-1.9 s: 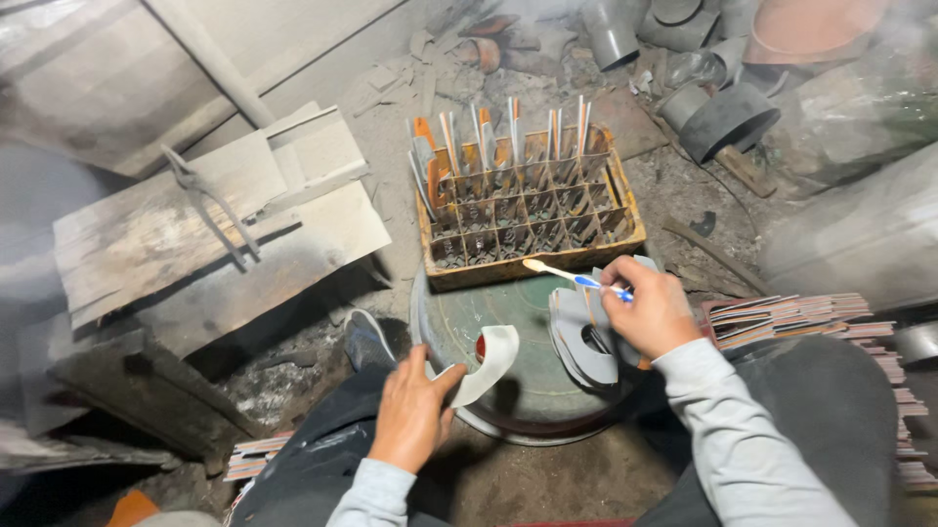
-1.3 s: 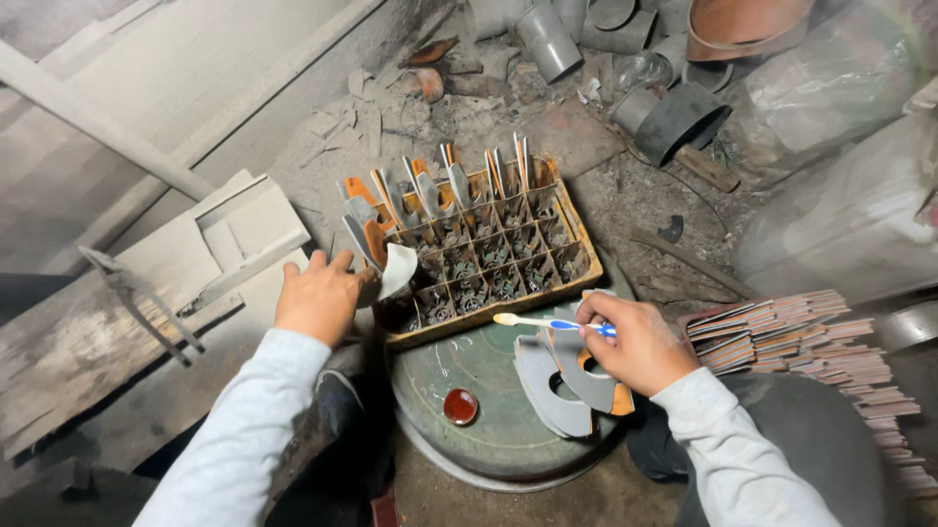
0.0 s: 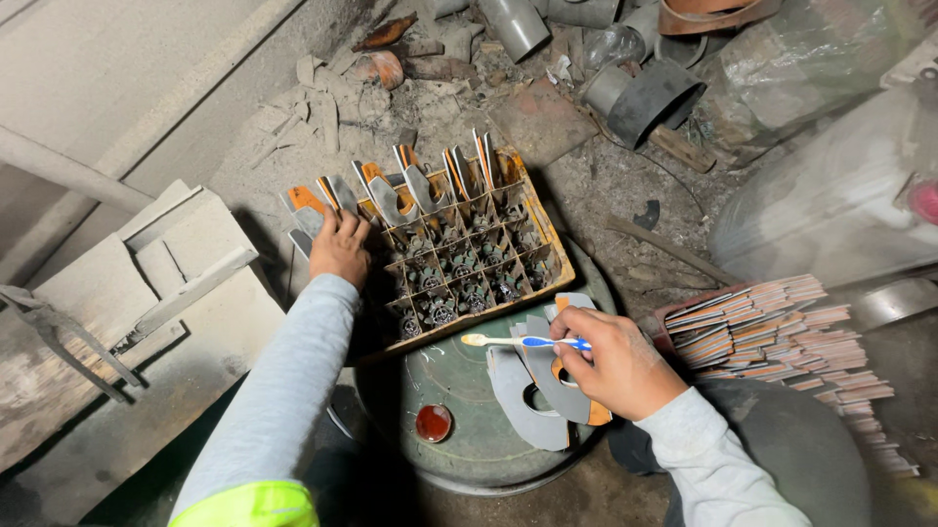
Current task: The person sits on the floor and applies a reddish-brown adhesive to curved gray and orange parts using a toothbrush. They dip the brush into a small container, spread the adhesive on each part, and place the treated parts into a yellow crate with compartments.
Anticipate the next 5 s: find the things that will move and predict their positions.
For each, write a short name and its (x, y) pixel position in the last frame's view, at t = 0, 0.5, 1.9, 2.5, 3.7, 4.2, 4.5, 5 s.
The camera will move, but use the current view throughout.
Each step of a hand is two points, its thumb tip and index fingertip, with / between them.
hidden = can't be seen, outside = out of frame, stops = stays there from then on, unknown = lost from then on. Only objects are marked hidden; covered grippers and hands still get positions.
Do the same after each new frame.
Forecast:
blue and white toothbrush: (525, 341) (523, 344) (460, 411) (461, 419) (448, 452) (445, 465) (449, 476) (480, 411)
curved light gray part: (513, 400) (513, 400) (320, 505) (300, 517) (347, 500) (366, 513) (371, 514) (386, 524)
left hand: (361, 261)/(359, 253) (491, 383)/(474, 362) (312, 506)/(315, 481) outside/(295, 489) (292, 507)/(337, 470) (305, 517)/(358, 483) (310, 520)/(363, 485) (324, 525)/(376, 494)
right hand: (557, 348)/(560, 337) (556, 350)/(559, 336) (495, 426)/(484, 406) (491, 427)/(483, 410) (485, 466)/(476, 456) (481, 475)/(468, 461) (487, 480)/(476, 465) (516, 430)/(508, 413)

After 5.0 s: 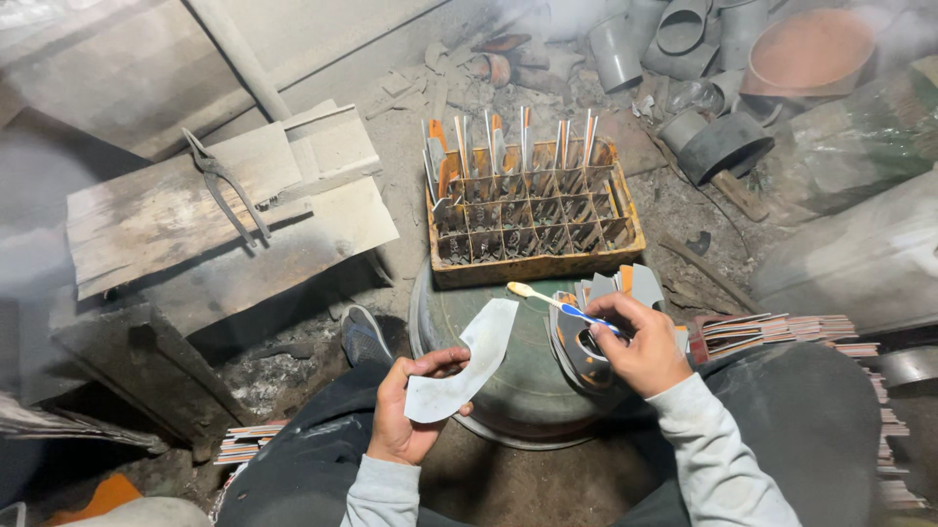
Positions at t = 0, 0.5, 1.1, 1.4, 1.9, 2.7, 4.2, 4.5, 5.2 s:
blue and white toothbrush: (566, 307) (539, 346) (542, 321) (547, 317) (550, 335) (574, 309) (548, 339) (538, 350) (517, 349)
curved light gray part: (476, 367) (482, 365) (487, 365) (489, 366) (495, 374) (490, 373) (473, 355) (489, 364) (447, 339)
left hand: (418, 362)/(462, 354) (422, 360)/(466, 353) (427, 359)/(472, 360) (431, 356)/(475, 357) (434, 361)/(476, 363) (435, 363)/(453, 376) (417, 354)/(441, 363) (431, 358)/(455, 370) (449, 377)/(442, 358)
right hand: (595, 327)/(590, 314) (577, 353)/(571, 339) (575, 340)/(569, 326) (582, 333)/(575, 320) (587, 342)/(579, 329) (604, 325)/(599, 313) (579, 353)/(569, 339) (575, 355)/(565, 343) (504, 390)/(493, 397)

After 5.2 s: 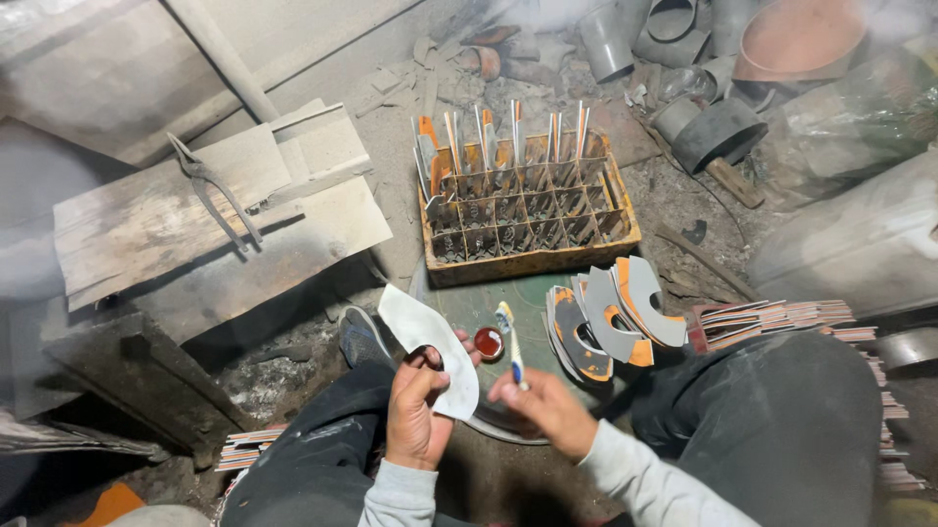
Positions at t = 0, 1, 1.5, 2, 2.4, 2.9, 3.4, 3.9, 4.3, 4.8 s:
blue and white toothbrush: (514, 348) (589, 328) (524, 341) (519, 345) (527, 352) (538, 355) (533, 314) (526, 322) (526, 316) (540, 316)
curved light gray part: (443, 341) (509, 403) (413, 348) (418, 341) (412, 335) (428, 341) (465, 346) (473, 349) (476, 351) (458, 346)
left hand: (446, 379)/(439, 360) (469, 398)/(511, 410) (405, 358)/(409, 340) (418, 363)/(419, 340) (417, 362)/(412, 335) (418, 356)/(435, 341) (446, 358)/(476, 345) (453, 362)/(483, 348) (457, 367)/(486, 350) (441, 360)/(475, 343)
right hand: (502, 391)/(491, 398) (586, 372)/(580, 377) (551, 354)/(547, 342) (540, 361)/(539, 342) (554, 356)/(551, 353) (564, 358)/(561, 356) (551, 338)/(543, 324) (549, 340)/(542, 326) (549, 341)/(541, 327) (561, 336)/(554, 321)

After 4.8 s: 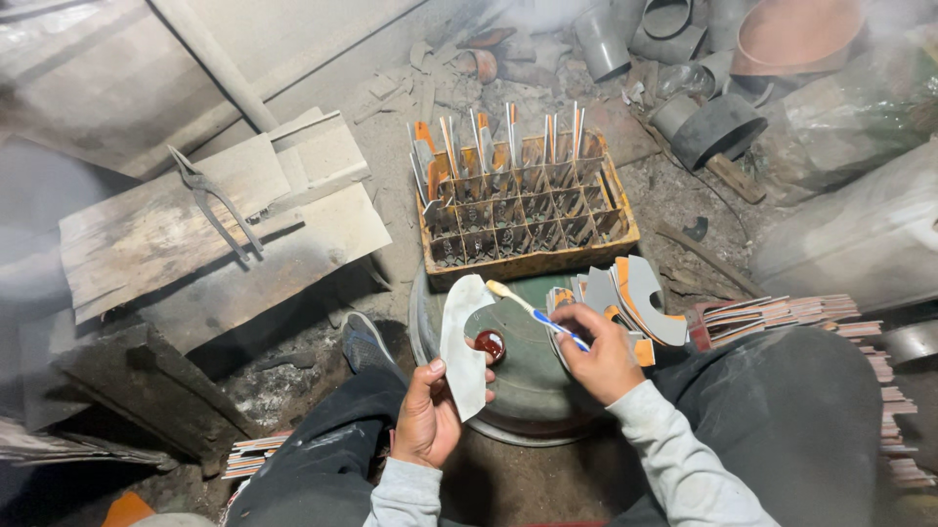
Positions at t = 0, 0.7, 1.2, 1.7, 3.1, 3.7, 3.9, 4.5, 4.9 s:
blue and white toothbrush: (538, 315) (553, 324) (547, 303) (560, 306) (540, 325) (536, 322) (555, 301) (532, 321) (518, 336)
curved light gray part: (456, 346) (450, 342) (459, 344) (464, 345) (472, 343) (474, 343) (480, 349) (485, 347) (473, 346)
left hand: (438, 360)/(473, 343) (428, 359)/(467, 343) (436, 361)/(477, 346) (444, 360)/(481, 347) (448, 359)/(488, 351) (452, 362)/(490, 355) (456, 367)/(493, 356) (458, 369)/(495, 355) (447, 368)/(488, 352)
right hand: (559, 334)/(552, 320) (584, 330)/(574, 319) (576, 328)/(568, 312) (581, 323)/(575, 309) (572, 339)/(562, 324) (570, 336)/(561, 320) (583, 317)/(575, 301) (572, 335)/(563, 319) (559, 345)/(549, 330)

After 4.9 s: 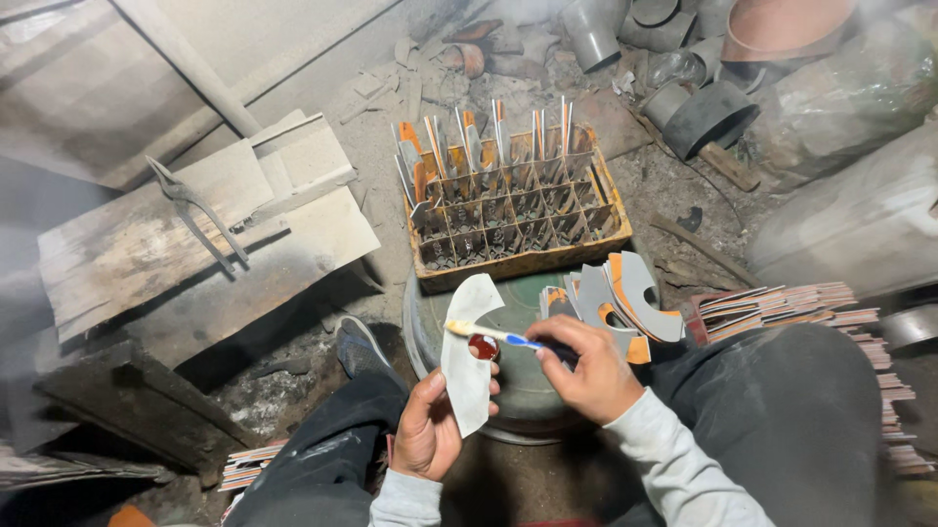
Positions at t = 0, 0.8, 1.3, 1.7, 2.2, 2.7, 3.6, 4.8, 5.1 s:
blue and white toothbrush: (507, 338) (585, 279) (594, 260) (590, 257) (591, 258) (592, 258) (600, 242) (591, 261) (528, 335)
curved light gray part: (460, 353) (413, 324) (431, 211) hidden hidden hidden (440, 177) stops
curved dark gray part with orange patches: (557, 303) (557, 303) (557, 303) (557, 303) (557, 303) (557, 303) (557, 303) (511, 339) (367, 378)
left hand: (435, 375)/(478, 356) (404, 362)/(429, 329) (409, 227)/(407, 208) (416, 156)/(416, 164) (444, 180)/(451, 146) (430, 178)/(439, 162) (529, 340)/(522, 330) (492, 324)/(495, 328) (317, 359)/(352, 361)
right hand: (549, 346)/(538, 331) (628, 292)/(614, 274) (633, 273)/(621, 259) (629, 269)/(618, 256) (630, 272)/(619, 261) (632, 271)/(621, 259) (637, 255)/(628, 243) (628, 280)/(618, 275) (561, 346)/(549, 331)

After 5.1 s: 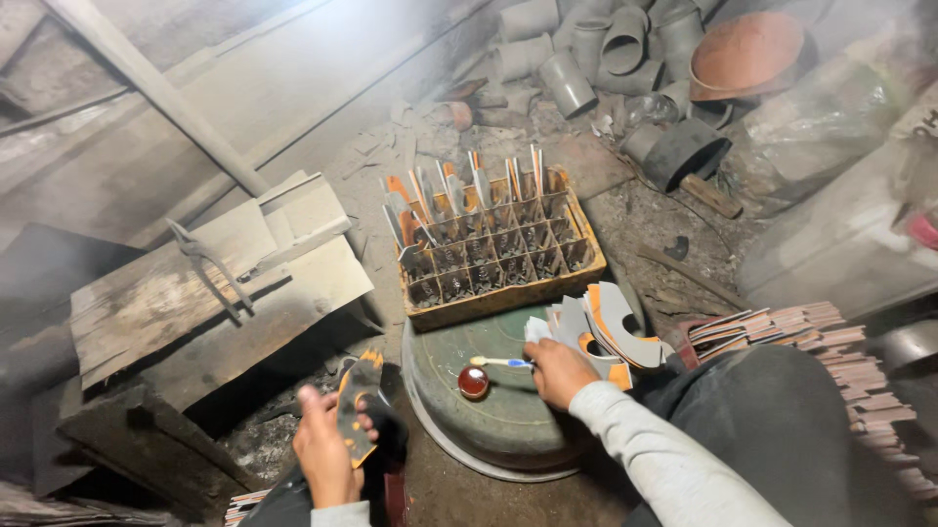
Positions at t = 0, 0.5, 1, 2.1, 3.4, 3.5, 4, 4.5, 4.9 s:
blue and white toothbrush: (509, 362) (491, 373) (508, 372) (481, 362) (504, 368) (498, 371) (498, 377) (509, 383) (492, 364)
curved dark gray part with orange patches: (355, 405) (324, 396) (323, 393) (421, 372) (396, 367) stops
left hand: (313, 393)/(345, 394) (316, 407)/(320, 395) (298, 400)/(320, 387) (402, 376)/(406, 368) (376, 378)/(385, 370) stops
right hand: (540, 370)/(528, 356) (518, 387)/(511, 370) (534, 376)/(532, 372) (507, 373)/(502, 360) (529, 376)/(521, 365) (525, 379)/(519, 367) (521, 379)/(520, 375) (534, 389)/(534, 381) (522, 376)/(514, 374)

